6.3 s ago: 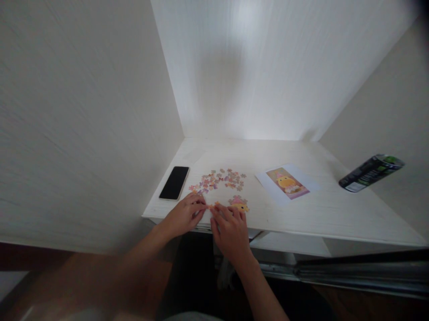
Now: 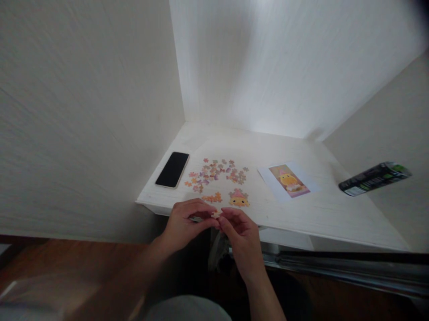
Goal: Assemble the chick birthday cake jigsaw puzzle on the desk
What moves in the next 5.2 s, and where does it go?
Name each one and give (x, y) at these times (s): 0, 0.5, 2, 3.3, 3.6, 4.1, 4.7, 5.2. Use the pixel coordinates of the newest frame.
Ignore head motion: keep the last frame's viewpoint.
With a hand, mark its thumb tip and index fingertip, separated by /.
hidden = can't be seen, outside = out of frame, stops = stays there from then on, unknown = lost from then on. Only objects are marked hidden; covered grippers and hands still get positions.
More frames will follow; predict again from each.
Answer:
pale pink jigsaw piece: (216, 215) (218, 204) stops
left hand: (218, 226)/(217, 214) (202, 202)/(207, 196) (213, 203)/(218, 203) (213, 203)/(219, 203) (213, 204)/(219, 203) (212, 205)/(223, 199) (199, 179)/(200, 170) (199, 173)/(203, 166)
right hand: (221, 219)/(222, 213) (220, 208)/(221, 203) (217, 207)/(217, 204) (216, 208)/(216, 198) (216, 210)/(216, 199) (216, 211)/(215, 200) (226, 237)/(227, 226) (270, 265)/(278, 260)

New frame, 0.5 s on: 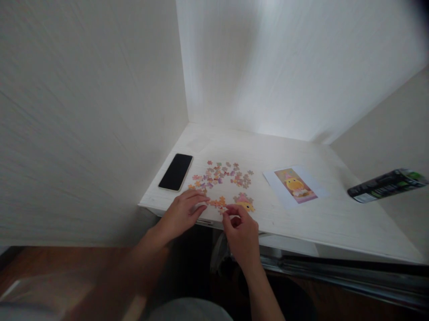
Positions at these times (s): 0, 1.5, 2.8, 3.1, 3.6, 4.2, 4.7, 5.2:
pink and cream jigsaw piece: hidden hidden hidden hidden hidden hidden (201, 173) (198, 185)
left hand: (207, 207)/(212, 201) (217, 208)/(223, 208) (218, 209)/(224, 208) (218, 209)/(224, 208) (217, 211)/(229, 204) (203, 183)/(205, 173) (204, 176)/(207, 169) (208, 189)/(211, 175)
right hand: (226, 214)/(226, 208) (222, 213)/(221, 209) (221, 213)/(220, 203) (221, 215)/(220, 204) (221, 216)/(220, 205) (231, 244)/(233, 233) (276, 273)/(284, 268) (263, 275)/(265, 264)

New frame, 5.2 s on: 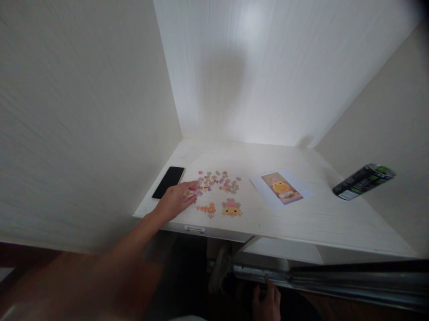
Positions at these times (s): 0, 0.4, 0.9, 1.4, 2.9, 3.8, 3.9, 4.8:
pink and cream jigsaw piece: (188, 193) (194, 213) (198, 212) stops
left hand: (196, 197)/(199, 184) (199, 218)/(204, 204) (198, 218)/(201, 205) (198, 218)/(203, 206) (182, 208)/(185, 205) (198, 183)/(202, 180) stops

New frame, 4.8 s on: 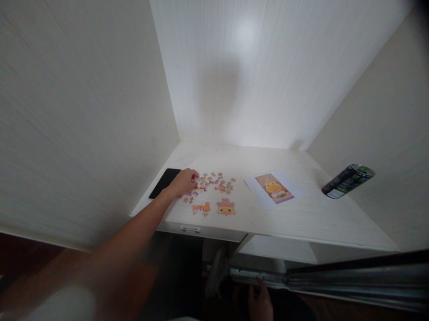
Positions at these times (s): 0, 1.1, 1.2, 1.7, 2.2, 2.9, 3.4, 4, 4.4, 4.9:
pink patterned jigsaw piece: (196, 180) (201, 210) stops
left hand: (195, 184)/(197, 180) (201, 214)/(204, 213) (201, 215)/(204, 213) (197, 219)/(203, 215) (196, 219)/(204, 213) (199, 215)/(200, 214) (195, 217)/(199, 215) (193, 217)/(196, 213) (194, 217)/(196, 212) (194, 218)/(196, 205)
right hand: (252, 286)/(256, 280) (251, 286)/(255, 279) (251, 286)/(255, 279) (251, 286)/(254, 280) (250, 284)/(252, 278) (203, 216)/(201, 215) (200, 222)/(199, 214) (195, 231)/(197, 214) (196, 232)/(197, 214) (198, 233)/(200, 218)

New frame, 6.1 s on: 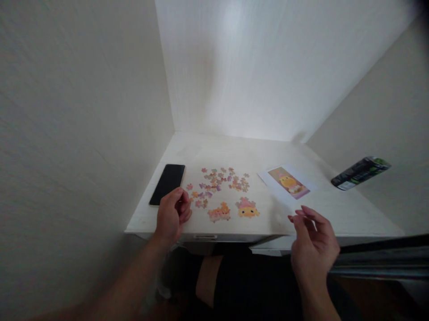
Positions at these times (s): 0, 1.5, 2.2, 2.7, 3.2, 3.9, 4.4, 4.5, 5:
yellow-orange jigsaw piece: (195, 194) (195, 194) (199, 192) (202, 190) (220, 201) (221, 204) stops
left hand: (184, 190)/(185, 202) (191, 203)/(196, 191) (194, 195)/(203, 188) (198, 195)/(204, 191) (223, 201)/(222, 199) (225, 204)/(223, 204) (225, 205)/(223, 207) (225, 205)/(224, 208) (221, 206)/(223, 206)
right hand: (297, 214)/(305, 207) (267, 219)/(268, 213) (262, 221)/(262, 213) (256, 228)/(256, 222) (221, 238)/(223, 218) stops

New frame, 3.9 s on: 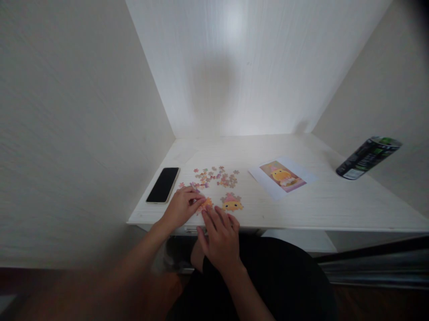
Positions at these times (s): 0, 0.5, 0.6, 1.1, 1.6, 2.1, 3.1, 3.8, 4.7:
orange and pink jigsaw piece: hidden hidden hidden hidden hidden hidden (179, 192) (194, 196) (201, 202)
left hand: (205, 199)/(206, 200) (205, 200)/(205, 202) (205, 200)/(206, 203) (202, 201)/(205, 201) (197, 195)/(200, 195) (197, 199)/(201, 201) (177, 194)/(183, 190) (191, 199)/(194, 196) (198, 204)/(205, 203)

